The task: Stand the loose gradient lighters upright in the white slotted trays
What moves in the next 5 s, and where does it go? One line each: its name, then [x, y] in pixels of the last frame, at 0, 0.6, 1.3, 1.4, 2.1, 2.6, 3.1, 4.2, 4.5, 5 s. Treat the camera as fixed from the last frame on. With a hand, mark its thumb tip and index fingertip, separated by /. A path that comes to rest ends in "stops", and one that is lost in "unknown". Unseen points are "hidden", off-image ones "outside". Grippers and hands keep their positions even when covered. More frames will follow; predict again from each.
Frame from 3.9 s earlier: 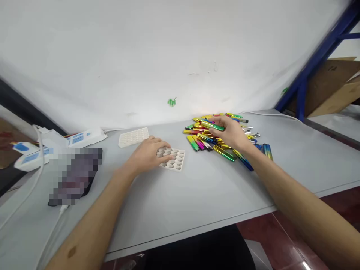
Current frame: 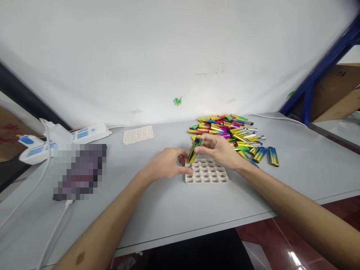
green-gold gradient lighter: [194, 151] [188, 155] [181, 157] stops
magenta-gold gradient lighter: [205, 143] [205, 143] [205, 143] [205, 143] [205, 143] [203, 143] [201, 145] [213, 135] [215, 138] [214, 139]
left hand: [195, 173]/[187, 164] [194, 163]/[185, 164] [181, 165]/[179, 164] [181, 165]/[179, 164] [181, 165]/[178, 164] [181, 166]/[178, 164] [182, 166]/[179, 165] [184, 165]/[180, 165] [187, 165]/[182, 166] [188, 164]/[183, 165]
right hand: [194, 150]/[196, 149] [190, 154]/[194, 155] [202, 149]/[206, 147] [199, 152]/[204, 148] [206, 153]/[205, 145] [206, 150]/[208, 153] [205, 154]/[200, 151] [208, 129]/[204, 133] [211, 124]/[216, 144] [210, 125]/[216, 144]

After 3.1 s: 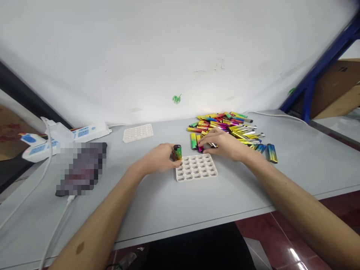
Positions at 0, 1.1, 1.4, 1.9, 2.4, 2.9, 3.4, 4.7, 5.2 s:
magenta-gold gradient lighter: [200, 143] [211, 132] [213, 135] [213, 137] [211, 136] [191, 149] [186, 153] stops
left hand: [181, 163]/[178, 162] [183, 162]/[179, 162] [185, 162]/[181, 163] [186, 161]/[182, 162] [186, 161]/[182, 162] [187, 162]/[183, 161] stops
right hand: [204, 151]/[199, 148] [206, 126]/[203, 131] [210, 122]/[215, 142] [209, 122]/[214, 141] [211, 121]/[207, 138] [190, 153]/[193, 150] [193, 143]/[194, 148] [205, 127]/[207, 132] [207, 128]/[212, 144]

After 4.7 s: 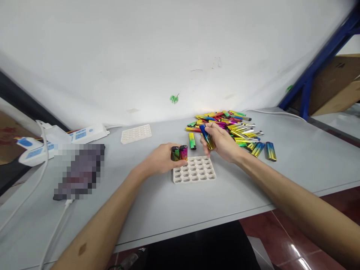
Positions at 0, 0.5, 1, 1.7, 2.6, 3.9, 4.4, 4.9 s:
blue-gold gradient lighter: [207, 137] [211, 139] [210, 139] [196, 145] [190, 149] stops
red-gold gradient lighter: [192, 129] [192, 129] [192, 129] hidden [194, 129] [207, 135] [205, 137] [198, 138]
right hand: [203, 127]/[205, 132] [206, 128]/[211, 145] [204, 128]/[210, 145] [192, 147]/[196, 143] [199, 132]/[201, 130] [205, 124]/[209, 141] [203, 121]/[207, 141] [197, 128]/[194, 136]

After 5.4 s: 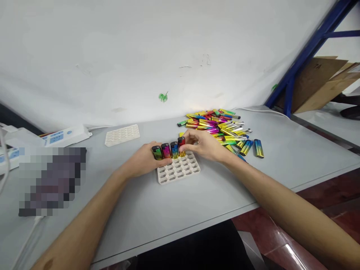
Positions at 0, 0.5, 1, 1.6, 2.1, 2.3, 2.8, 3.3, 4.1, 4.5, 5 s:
silver-gold gradient lighter: hidden hidden hidden [209, 128] [197, 138] [197, 138] [206, 134] [203, 136] [187, 143] [188, 147] [182, 149]
left hand: [173, 160]/[164, 157] [173, 162]/[163, 155] [173, 161]/[163, 157] [173, 161]/[163, 155] [173, 161]/[164, 156] [172, 161]/[164, 155] [174, 161]/[163, 157] [173, 161]/[164, 158] [172, 162]/[163, 159] [172, 162]/[162, 159] [168, 169]/[160, 160]
right hand: [179, 149]/[185, 147] [219, 125]/[222, 121] [230, 140]/[228, 128] [214, 125]/[207, 118] [198, 136]/[199, 132] [197, 139]/[196, 137] [203, 121]/[210, 140] [200, 122]/[207, 142] [190, 140]/[192, 142] [189, 147]/[191, 147] [206, 133]/[200, 137]

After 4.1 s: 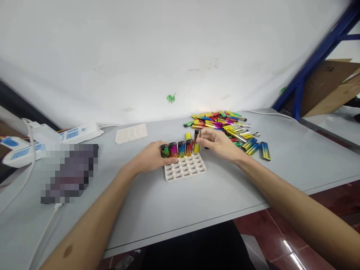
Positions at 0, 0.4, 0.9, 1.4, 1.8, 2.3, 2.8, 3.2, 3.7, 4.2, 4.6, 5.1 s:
white slotted tray: [184, 166] [184, 166] [184, 166] [178, 168] [178, 167] [176, 165] [178, 165] [178, 165] [181, 168] stops
silver-gold gradient lighter: [197, 141] [197, 144] [191, 147] stops
silver-gold gradient lighter: [204, 139] [204, 139] [204, 139] [203, 137] [206, 135] [210, 131] [212, 133] [213, 135] [210, 135] [215, 124] [170, 151] [165, 159]
left hand: [179, 160]/[169, 157] [179, 160]/[169, 157] [175, 166]/[166, 158] [169, 170]/[158, 164] [169, 170]/[158, 164] [166, 168]/[155, 164] [169, 168]/[156, 164] [169, 168]/[156, 164] [170, 171]/[159, 167] [176, 174]/[162, 168] [173, 173]/[164, 166] [170, 166]/[162, 166]
right hand: [197, 139]/[198, 141] [195, 146]/[197, 146] [212, 133]/[206, 137] [204, 140]/[208, 138] [206, 130]/[207, 132] [206, 123]/[204, 128] [210, 118]/[214, 141] [209, 123]/[215, 140] [206, 125]/[213, 141] [212, 118]/[210, 127] [169, 154]/[172, 145] [168, 161]/[177, 161]

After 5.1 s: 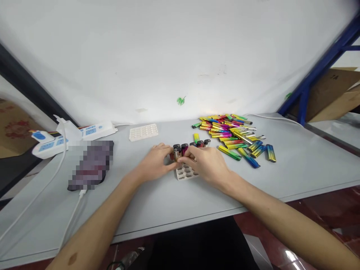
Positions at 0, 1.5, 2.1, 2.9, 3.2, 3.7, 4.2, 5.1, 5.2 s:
white slotted tray: [194, 166] [186, 166] stops
silver-gold gradient lighter: [178, 156] [169, 153] stops
green-gold gradient lighter: [196, 138] [196, 138] [200, 141] [215, 129] [218, 131] [219, 132] [216, 132] [222, 131] [221, 132]
right hand: [180, 157]/[188, 158] [210, 138]/[204, 137] [202, 146]/[198, 140] [212, 127]/[215, 128] [217, 118]/[211, 133] [219, 117]/[220, 138] [215, 120]/[210, 130] [222, 117]/[224, 136] [219, 120]/[223, 137]

